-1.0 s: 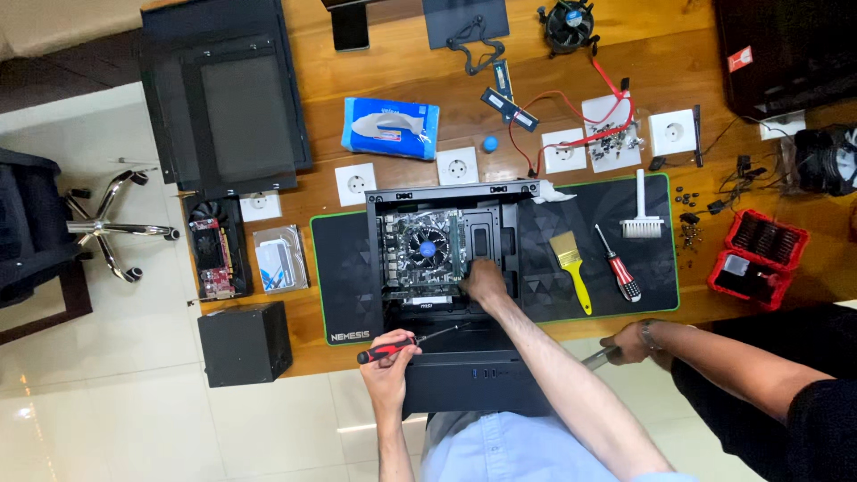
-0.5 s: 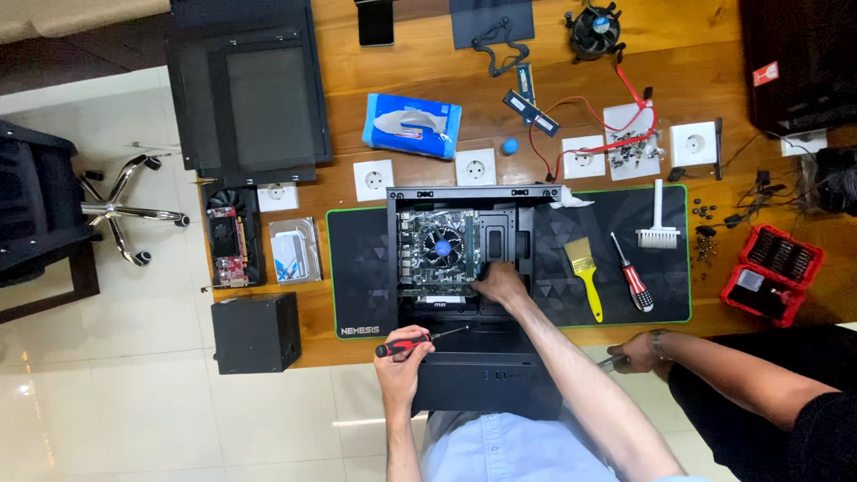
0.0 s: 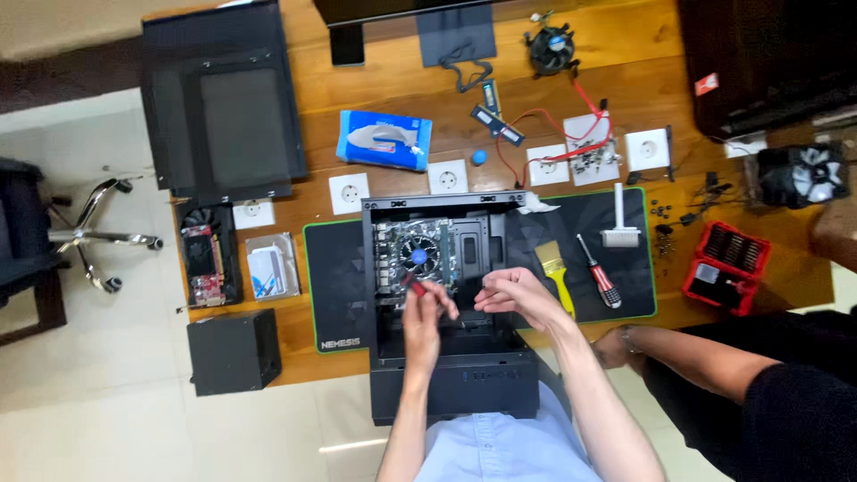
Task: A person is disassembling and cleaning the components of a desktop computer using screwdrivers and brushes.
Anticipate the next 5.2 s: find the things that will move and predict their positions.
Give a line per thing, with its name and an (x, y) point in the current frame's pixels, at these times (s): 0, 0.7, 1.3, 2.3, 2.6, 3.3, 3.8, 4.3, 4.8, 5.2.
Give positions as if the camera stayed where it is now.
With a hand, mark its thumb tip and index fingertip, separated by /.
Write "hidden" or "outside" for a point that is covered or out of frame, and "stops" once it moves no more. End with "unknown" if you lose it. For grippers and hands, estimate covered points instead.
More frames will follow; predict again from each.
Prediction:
long screwdriver with red and black handle: (426, 295) (492, 287) (510, 281) (573, 280) (573, 296) (566, 305) (520, 312) (485, 304) (489, 316) (483, 319)
left hand: (427, 293)/(439, 292) (520, 290)/(522, 285) (547, 293)/(539, 287) (573, 273)/(586, 270) (576, 294)/(593, 294) (560, 305)/(582, 310) (523, 319)/(530, 306) (479, 311)/(479, 294) (462, 328)/(464, 307) (408, 347)/(408, 338)
right hand: (482, 286)/(480, 287) (524, 293)/(515, 292) (546, 298)/(540, 294) (655, 273)/(658, 268) (660, 264)/(659, 262) (690, 264)/(689, 254) (614, 275)/(585, 264) (487, 306)/(488, 298) (509, 304)/(505, 305) (536, 299)/(522, 301)

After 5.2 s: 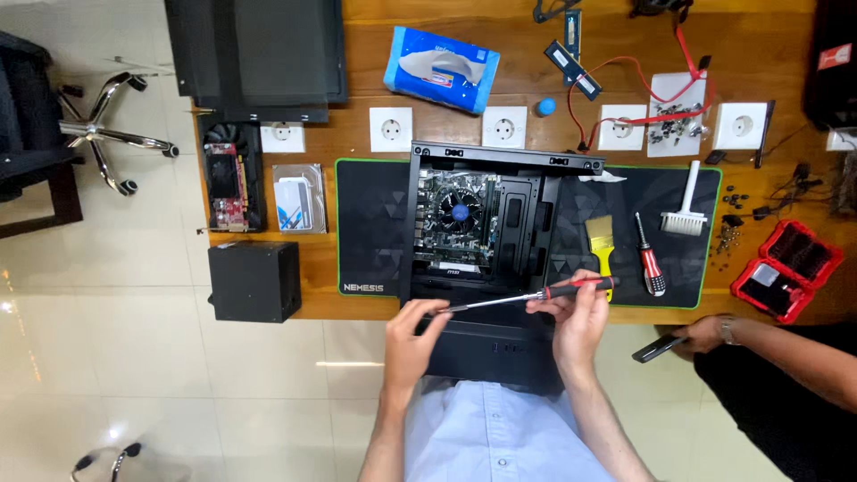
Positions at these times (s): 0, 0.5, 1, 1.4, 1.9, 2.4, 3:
long screwdriver with red and black handle: (533, 296) (537, 317) (527, 334) (468, 335) (438, 338) (431, 350) (487, 336)
left hand: (449, 313)/(450, 303) (466, 346)/(463, 343) (451, 345)/(447, 338) (391, 336)/(391, 333) (360, 313)/(375, 303) (399, 317)/(411, 300) (467, 289)/(478, 286)
right hand: (595, 283)/(576, 281) (575, 297)/(565, 295) (562, 318)/(561, 340) (496, 327)/(502, 354) (468, 338)/(466, 358) (447, 369)/(430, 365) (495, 342)/(482, 351)

